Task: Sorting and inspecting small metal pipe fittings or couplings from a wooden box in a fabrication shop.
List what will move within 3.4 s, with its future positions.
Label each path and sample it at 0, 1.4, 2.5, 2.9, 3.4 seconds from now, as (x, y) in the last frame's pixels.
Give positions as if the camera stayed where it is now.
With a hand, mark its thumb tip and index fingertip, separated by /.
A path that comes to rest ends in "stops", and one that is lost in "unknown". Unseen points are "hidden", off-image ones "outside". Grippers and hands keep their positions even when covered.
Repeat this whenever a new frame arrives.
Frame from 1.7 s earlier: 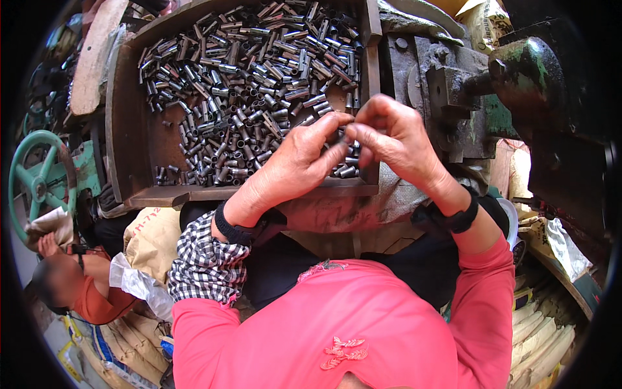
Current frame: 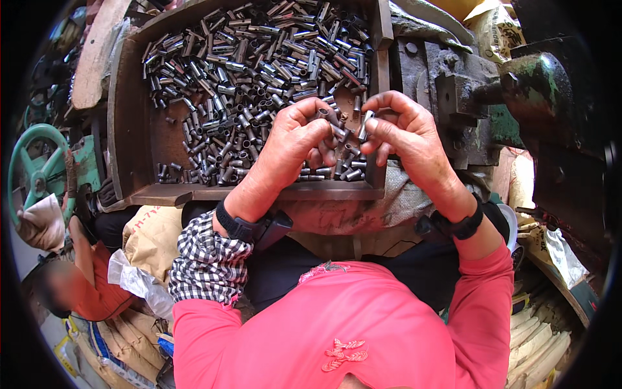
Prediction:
shiny metal sleeve: (365, 125) (342, 121) (415, 79) (442, 94) (438, 94)
dark metal tube: (329, 118) (329, 116) (396, 73) (423, 80) (425, 83)
left hand: (329, 125)/(337, 121) (337, 125)/(340, 122) (408, 78)/(404, 78) (429, 87)/(423, 82) (439, 94)/(433, 88)
right hand: (369, 127)/(363, 111) (362, 125)/(365, 125) unknown

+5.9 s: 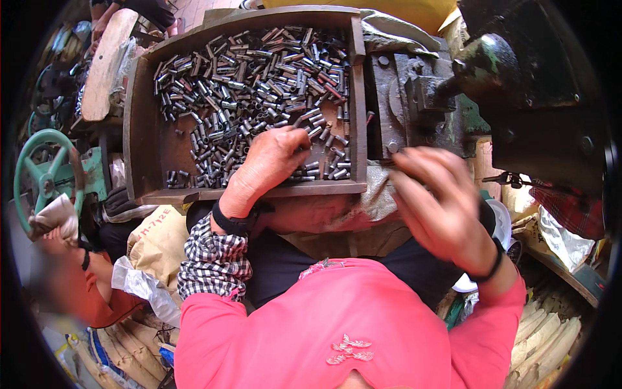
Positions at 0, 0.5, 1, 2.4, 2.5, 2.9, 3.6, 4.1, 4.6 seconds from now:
shiny metal sleeve: hidden hidden (344, 136) (343, 130) (345, 139) (327, 124) hidden hidden hidden
shiny metal sleeve: hidden hidden hidden hidden hidden hidden (347, 114) (344, 125) (352, 126)
left hand: (310, 151)/(305, 143) (311, 158)/(314, 157) (324, 146)/(318, 139) (334, 134)/(338, 129) (340, 147)/(342, 134) (321, 141)/(326, 120) (323, 143)/(324, 134) (327, 138)/(325, 132) (332, 127)/(334, 123)
right hand: (428, 217)/(424, 202) (328, 136)/(326, 131) (353, 143)/(353, 128) (356, 124)/(350, 136) (355, 132)/(351, 145) (333, 123)/(339, 127) (348, 120)/(358, 113) (353, 130)/(359, 122) (363, 127)/(362, 123)

